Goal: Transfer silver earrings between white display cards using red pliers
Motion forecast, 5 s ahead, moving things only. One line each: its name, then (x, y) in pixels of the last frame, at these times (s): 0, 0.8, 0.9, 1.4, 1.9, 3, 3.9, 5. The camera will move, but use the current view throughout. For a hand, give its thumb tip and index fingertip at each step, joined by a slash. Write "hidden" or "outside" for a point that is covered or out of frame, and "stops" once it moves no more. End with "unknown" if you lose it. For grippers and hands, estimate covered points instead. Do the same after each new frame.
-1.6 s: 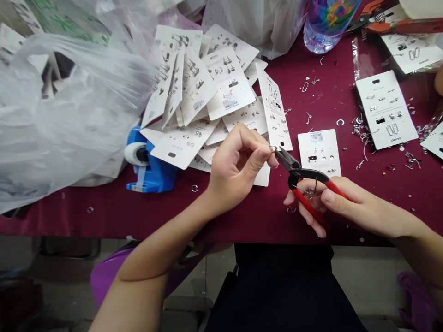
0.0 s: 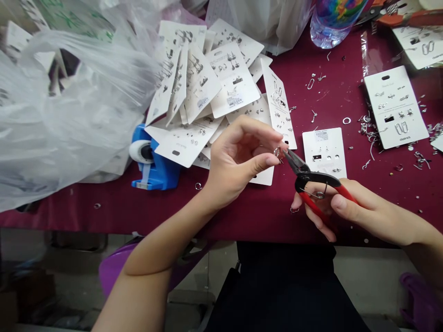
red-handled pliers: (311, 184) (311, 181) (311, 181) (304, 191) (307, 191) (313, 188) (313, 186) (329, 172)
small silver hoop earring: (278, 153) (285, 154) (285, 154) (277, 167) (280, 166) (281, 159) (283, 157) (283, 154)
left hand: (289, 164)/(281, 144) (293, 167)/(296, 148) (290, 165)/(300, 152) (286, 180)/(283, 180) (290, 180)/(284, 165) (276, 161)/(268, 184) (281, 158)/(272, 175) (278, 154)/(268, 172)
right hand: (322, 197)/(296, 213) (313, 195)/(300, 209) (314, 196)/(303, 209) (308, 207)/(302, 224) (310, 210)/(303, 224) (304, 203)/(306, 210) (317, 201)/(328, 226) (344, 181)/(328, 193)

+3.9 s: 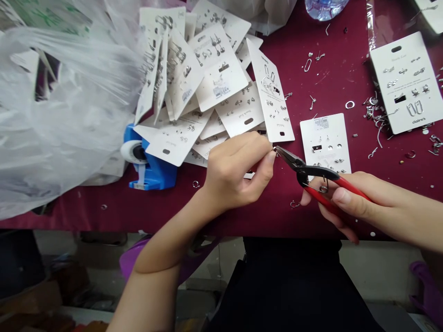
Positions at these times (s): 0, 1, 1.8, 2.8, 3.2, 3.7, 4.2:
red-handled pliers: (311, 180) (329, 164) (292, 44) (307, 54) stops
white Stack Lab earring card: (407, 83) (407, 83) (407, 83) (407, 83) (435, 71) (399, 89) hidden
small silver hoop earring: (276, 149) (276, 147) (280, 147) (326, 173) (350, 146) (332, 146) (309, 138)
left hand: (273, 151)/(264, 170) (270, 146)/(262, 167) (276, 150)/(270, 169) (316, 170)/(326, 179) (335, 152)/(349, 158) (317, 149)/(328, 155) (296, 145)/(309, 144)
right hand: (314, 198)/(328, 222) (343, 174)/(328, 186) (293, 70)/(290, 30) (321, 178)/(340, 188) (393, 119)/(394, 102) (401, 113)/(428, 91) (402, 122)/(420, 67)

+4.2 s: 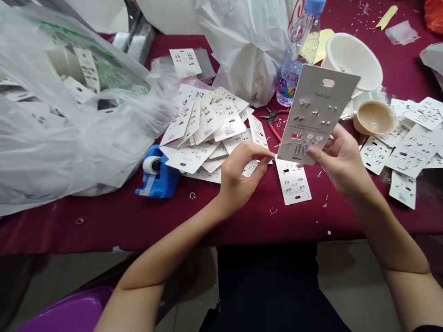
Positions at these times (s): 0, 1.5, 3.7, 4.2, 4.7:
white Stack Lab earring card: (315, 115) (296, 154) hidden (270, 181) (263, 185)
small silver hoop earring: (275, 156) (272, 165) (274, 183) (277, 183) (277, 189)
left hand: (269, 159)/(274, 157) (270, 165)/(269, 166) unknown
right hand: (303, 149)/(312, 133) (277, 187)/(278, 165) (279, 189)/(276, 194) (282, 188)/(279, 193) (282, 187)/(279, 187)

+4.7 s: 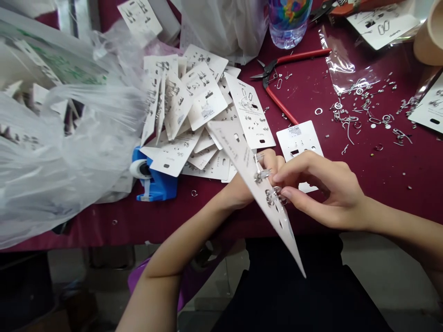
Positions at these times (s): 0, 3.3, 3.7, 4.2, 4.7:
white Stack Lab earring card: (258, 184) outside outside hidden outside
right hand: (284, 187)/(278, 191) outside outside outside outside

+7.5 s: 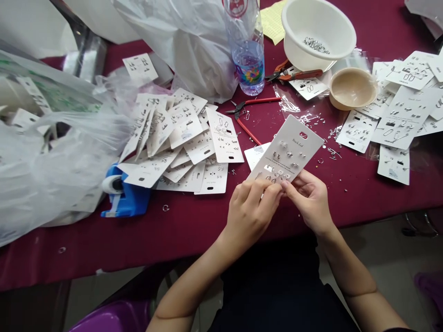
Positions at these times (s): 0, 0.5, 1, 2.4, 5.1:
white Stack Lab earring card: (286, 157) (290, 156) (356, 182) (382, 200) (285, 211)
left hand: (279, 189)/(278, 190) (275, 186)/(278, 186) (270, 190)/(282, 188) (328, 130)/(332, 131) (261, 201)/(262, 202)
right hand: (280, 180)/(276, 173) (282, 182)/(279, 176) (319, 189)/(314, 185) (341, 197)/(338, 195) (260, 202)/(265, 206)

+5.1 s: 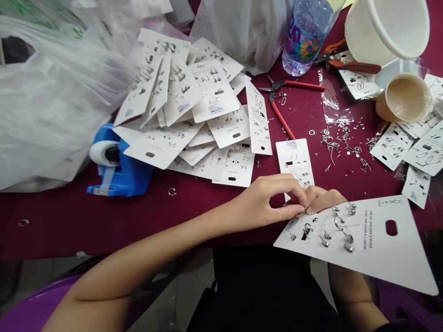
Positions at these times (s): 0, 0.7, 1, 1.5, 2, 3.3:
white Stack Lab earring card: (356, 236) (422, 247) outside outside outside (363, 215)
small silver hoop earring: (307, 230) (379, 247) (422, 243) (419, 239) (429, 231) (331, 219)
left hand: (304, 209)/(305, 211) (314, 186)/(316, 188) (311, 143)/(315, 145) (325, 123)/(329, 129) (328, 131)/(330, 138) (274, 169)/(278, 172)
right hand: (323, 218)/(314, 219) (387, 235)/(367, 230) (425, 240)/(400, 229) (428, 241)/(394, 227) (422, 226)/(399, 224) (329, 217)/(316, 216)

